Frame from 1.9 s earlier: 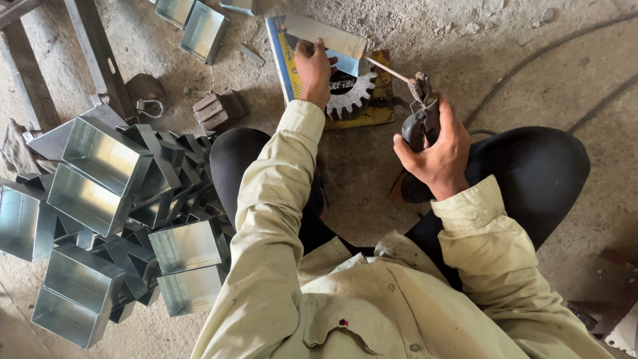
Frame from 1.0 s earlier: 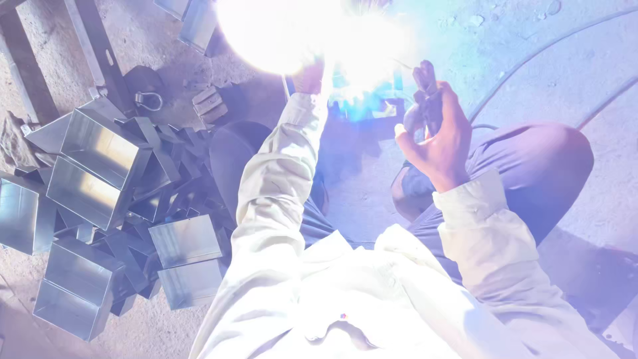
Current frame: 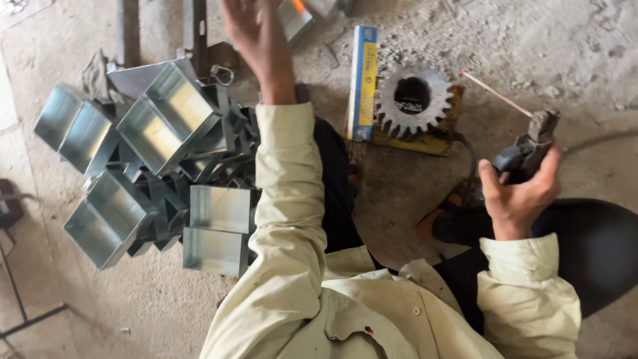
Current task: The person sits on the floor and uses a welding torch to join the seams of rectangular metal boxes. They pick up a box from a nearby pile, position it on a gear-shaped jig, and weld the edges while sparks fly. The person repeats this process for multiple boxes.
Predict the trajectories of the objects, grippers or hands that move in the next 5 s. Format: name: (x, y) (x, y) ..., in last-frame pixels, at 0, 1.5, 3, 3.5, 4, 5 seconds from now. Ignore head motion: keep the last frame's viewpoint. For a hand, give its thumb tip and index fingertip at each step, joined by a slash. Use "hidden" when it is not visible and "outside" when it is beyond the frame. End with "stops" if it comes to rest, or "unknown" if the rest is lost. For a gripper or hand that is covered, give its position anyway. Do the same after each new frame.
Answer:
welding electrode holder with rod: (526, 152) (524, 142) (517, 138) (515, 138) (517, 135) (531, 136)
rectangular sheet-metal box: (289, 18) (246, 204) stops
rectangular sheet-metal box: hidden (389, 18) (427, 78) (427, 78) (427, 78) (433, 76)
left hand: (255, 2)/outside (384, 39)/(366, 1) (390, 40)/(418, 16) (400, 40)/(424, 24) (391, 38)/(401, 19) (440, 77)/(443, 33)
right hand: (486, 160)/(534, 138) (479, 145)/(544, 132) (481, 148)/(537, 123) (480, 148)/(535, 119) (482, 145)/(537, 116) (491, 143)/(544, 125)

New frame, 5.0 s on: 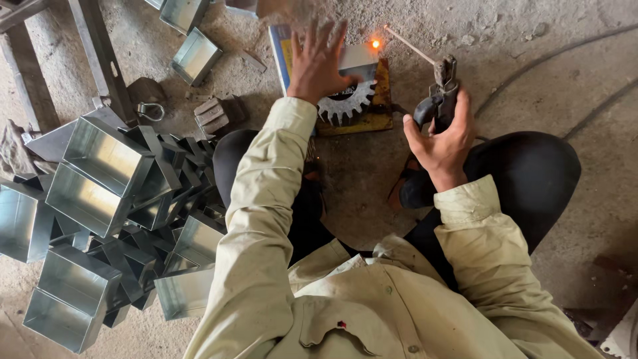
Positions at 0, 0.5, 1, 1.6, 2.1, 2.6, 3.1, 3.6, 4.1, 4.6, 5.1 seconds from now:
welding electrode holder with rod: (440, 98) (429, 104) (425, 104) (426, 103) (425, 104) (426, 101) (442, 97) (442, 97) (454, 96) (430, 99) (424, 95)
rectangular sheet-metal box: (344, 63) (333, 42) (331, 45) (330, 42) (331, 43) (332, 42) (332, 42) (336, 23) (340, 24) (340, 57) (334, 61)
left hand: (350, 61)/(338, 20) (330, 37)/(326, 39) (327, 43)/(329, 44) (331, 44)/(333, 46) (331, 41)/(333, 49) (332, 44)/(337, 49) (331, 42)/(336, 48) (344, 37)/(331, 19) (334, 21)/(339, 18) (333, 36)/(338, 32) (273, 22)/(278, 8)
right hand: (409, 114)/(447, 85) (401, 120)/(438, 87) (397, 121)/(435, 82) (399, 120)/(433, 86) (398, 122)/(435, 83) (401, 121)/(433, 81) (407, 114)/(450, 83) (409, 115)/(445, 87) (417, 110)/(458, 86) (401, 114)/(444, 79) (394, 111)/(437, 74)

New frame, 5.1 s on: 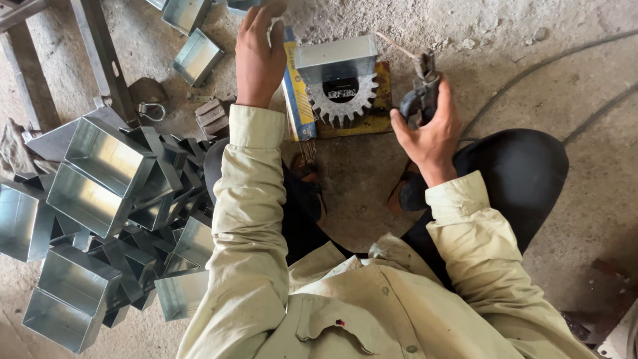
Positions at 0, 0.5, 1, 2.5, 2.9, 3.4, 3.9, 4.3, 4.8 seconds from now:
welding electrode holder with rod: (424, 94) (422, 94) (423, 96) (439, 99) (419, 111) (418, 111) (419, 108) (423, 106) (429, 103)
rectangular sheet-metal box: (336, 59) (336, 59) (336, 59) (329, 37) (327, 47) (329, 46) stops
left hand: (277, 22)/(282, 8) (304, 45)/(298, 23) (297, 27)/(301, 18) (326, 25)/(316, 25) (321, 39)/(322, 44) (323, 44)/(328, 50) (325, 45)/(314, 43) (326, 40)/(326, 42) (324, 43)/(328, 51)
right hand: (395, 110)/(437, 73) (395, 112)/(436, 75) (395, 111)/(436, 76) (405, 112)/(442, 86) (393, 129)/(428, 90) (396, 128)/(427, 90) (397, 126)/(425, 88) (401, 121)/(431, 87) (400, 122)/(434, 91)

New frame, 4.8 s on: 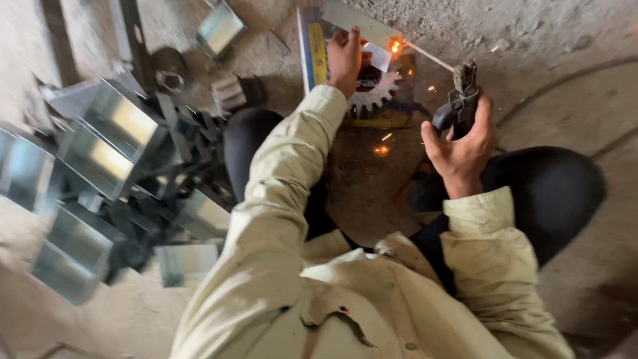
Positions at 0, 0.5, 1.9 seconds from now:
rectangular sheet-metal box: (361, 35) (339, 30) (149, 140)
left hand: (353, 28)/(357, 36) (323, 7)/(325, 16) (250, 21)/(253, 8)
right hand: (426, 120)/(467, 93) (431, 122)/(470, 96) (428, 109)/(488, 84)

